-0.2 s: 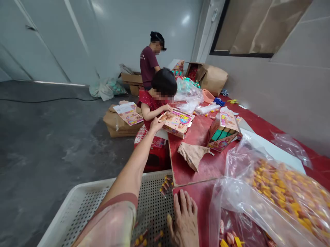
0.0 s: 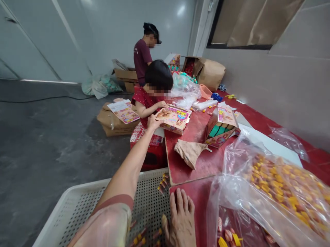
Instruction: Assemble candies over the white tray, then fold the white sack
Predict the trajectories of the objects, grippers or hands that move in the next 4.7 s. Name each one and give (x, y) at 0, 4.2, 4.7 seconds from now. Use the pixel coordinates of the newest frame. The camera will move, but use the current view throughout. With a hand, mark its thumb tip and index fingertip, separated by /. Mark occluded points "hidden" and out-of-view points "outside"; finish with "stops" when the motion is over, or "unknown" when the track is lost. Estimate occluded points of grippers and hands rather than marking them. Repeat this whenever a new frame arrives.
colorful candy display box: (173, 117) (212, 167) (212, 167)

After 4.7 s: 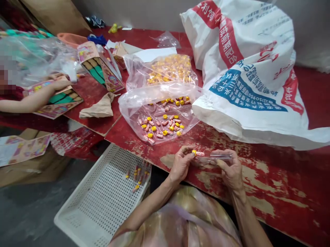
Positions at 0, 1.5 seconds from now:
pink candy with yellow cap: (198, 153) (226, 158)
left hand: (196, 154)/(193, 149) (184, 144)/(188, 139)
right hand: (217, 160)/(223, 153) (226, 159)/(230, 162)

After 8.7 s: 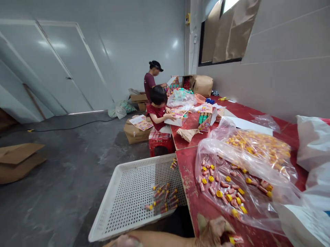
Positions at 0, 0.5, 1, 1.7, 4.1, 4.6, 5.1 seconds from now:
white printed sack: (315, 182) (315, 182) (315, 182) (315, 182) outside outside outside
pink candy with yellow cap: (236, 240) (232, 239) (237, 234) outside hidden hidden hidden
left hand: outside/(234, 238) (231, 244)/(238, 242) (235, 238)/(235, 233) outside outside outside outside

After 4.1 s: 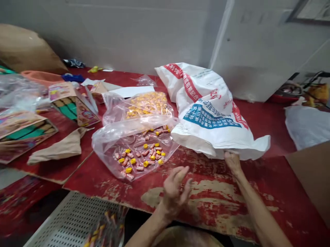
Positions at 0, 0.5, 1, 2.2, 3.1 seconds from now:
white printed sack: (209, 110) (217, 108) (216, 113) (220, 110) (223, 109)
left hand: (186, 180)/(188, 169) (224, 155)/(219, 152) (219, 148)/(214, 145) (218, 132)/(217, 134) (231, 127)/(228, 133)
right hand: (224, 147)/(221, 147) (243, 138)/(239, 131) (241, 156)/(241, 152) (248, 140)/(242, 137) (252, 146)/(254, 138)

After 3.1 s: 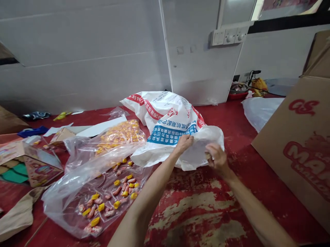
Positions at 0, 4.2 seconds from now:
left hand: (192, 137)/(191, 143) (184, 157)/(183, 154)
right hand: (208, 150)/(205, 143) (216, 141)/(219, 137)

